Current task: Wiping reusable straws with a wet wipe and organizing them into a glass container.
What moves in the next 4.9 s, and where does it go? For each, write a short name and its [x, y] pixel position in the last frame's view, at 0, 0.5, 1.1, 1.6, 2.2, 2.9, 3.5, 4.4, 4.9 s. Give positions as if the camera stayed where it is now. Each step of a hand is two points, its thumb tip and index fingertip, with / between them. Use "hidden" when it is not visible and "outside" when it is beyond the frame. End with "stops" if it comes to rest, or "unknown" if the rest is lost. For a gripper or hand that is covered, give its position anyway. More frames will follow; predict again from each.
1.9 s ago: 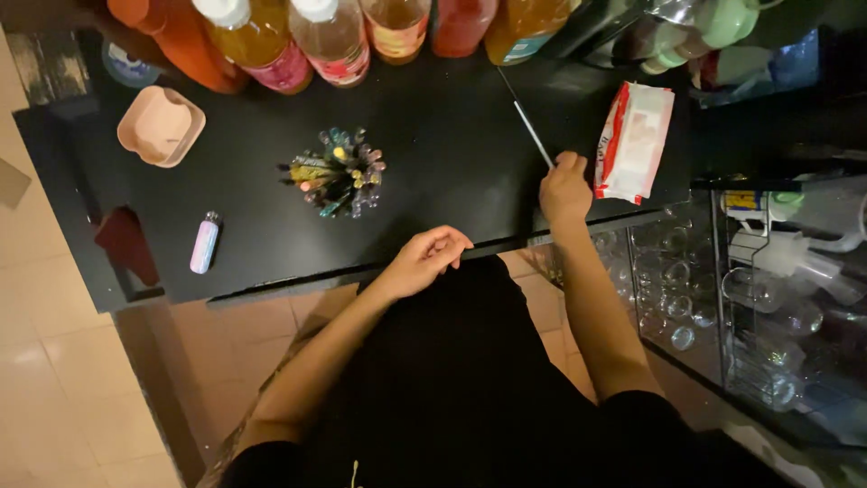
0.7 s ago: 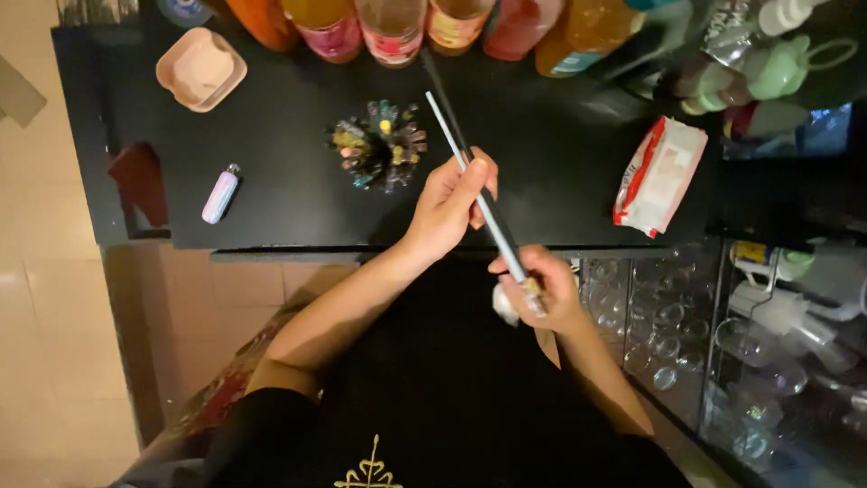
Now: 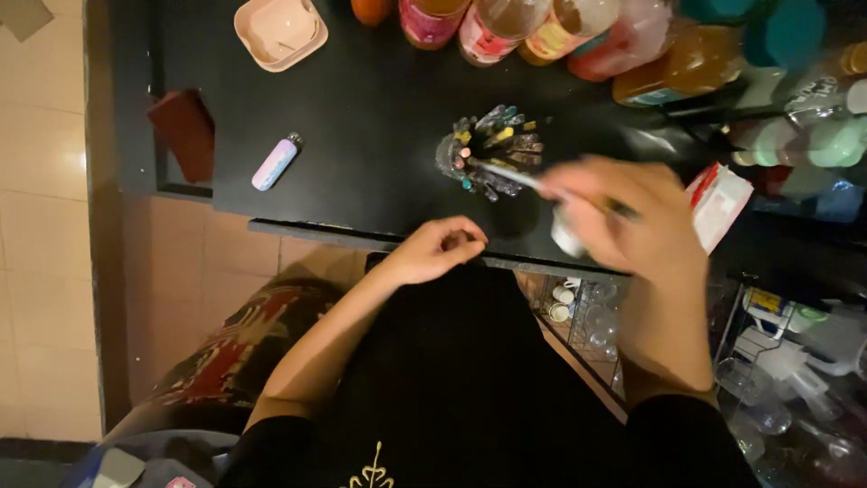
glass container of dark multicolored straws: [485, 152] [485, 152] [474, 149] [384, 80] [302, 29] [289, 26] stops
white wet wipe: [566, 237] [549, 238] [496, 278] [503, 255] [506, 250] [509, 216] [565, 271] [598, 280] [615, 287]
left hand: [480, 250]/[482, 247] [467, 202]/[439, 145] [470, 181]/[458, 124] [417, 120]/[379, 75] [352, 65]/[313, 38] [497, 224]/[498, 212] [564, 267]/[560, 262] [596, 276]/[593, 270] [614, 282]/[612, 278]
right hand: [574, 206]/[559, 183] [574, 190]/[558, 182] [475, 260]/[470, 244] [514, 210]/[501, 210] [521, 206]/[512, 206] [509, 213]/[535, 193] [605, 316]/[616, 314] outside outside

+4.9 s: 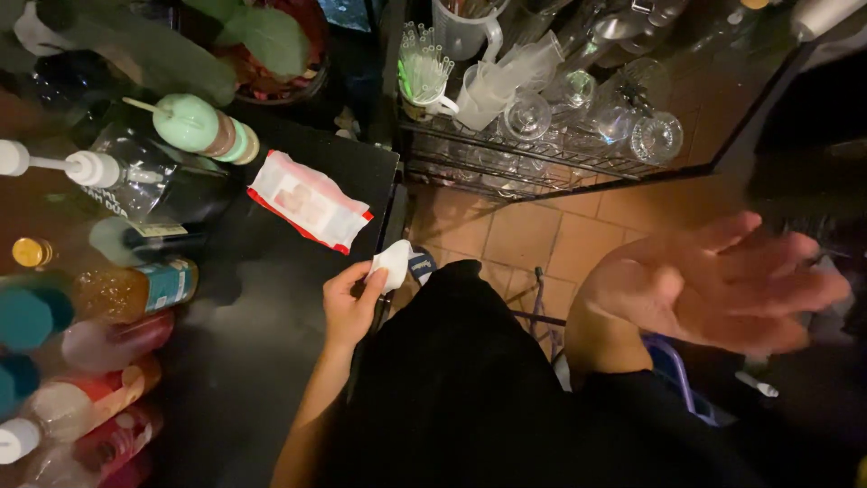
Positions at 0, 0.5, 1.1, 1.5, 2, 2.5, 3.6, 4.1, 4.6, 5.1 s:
white wet wipe: [393, 264] [394, 265] [391, 270] [383, 269] [383, 266] [384, 264] [350, 289] [275, 413] outside [268, 481]
mug of clear straws: [423, 84] [423, 84] [423, 84] [435, 72] [443, 66] [449, 53] [369, 168] [237, 363] [172, 473] [170, 470]
left hand: [383, 272]/[384, 265] [386, 274]/[388, 266] [382, 277]/[383, 271] [372, 278]/[373, 270] [374, 276]/[373, 269] [375, 274]/[374, 267] [344, 299]/[345, 294] [275, 418]/[274, 410] outside outside/[242, 484]
right hand: [665, 340]/[647, 274] [591, 214]/[637, 183] [488, 108]/[564, 40] [441, 96]/outside [432, 94]/outside [435, 81]/outside [360, 195]/[360, 93] [245, 395]/[170, 358] outside [284, 462]/[273, 453]

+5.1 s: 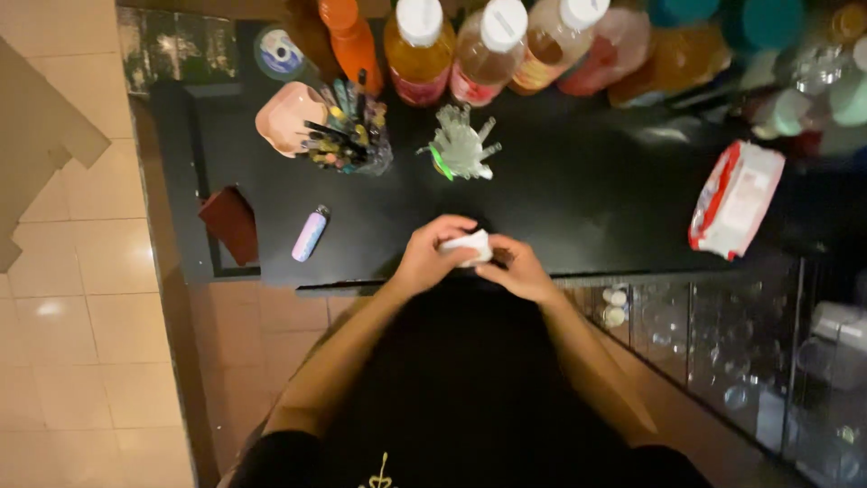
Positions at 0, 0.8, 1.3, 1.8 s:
white wet wipe: [469, 247] [531, 208] [535, 198] [533, 193]
left hand: [471, 250]/[471, 225] [520, 209]/[516, 193] [522, 199]/[512, 203] [514, 195]/[506, 199]
right hand: [487, 255]/[482, 237] [554, 201]/[542, 193] [560, 194]/[551, 193] [559, 189]/[553, 184]

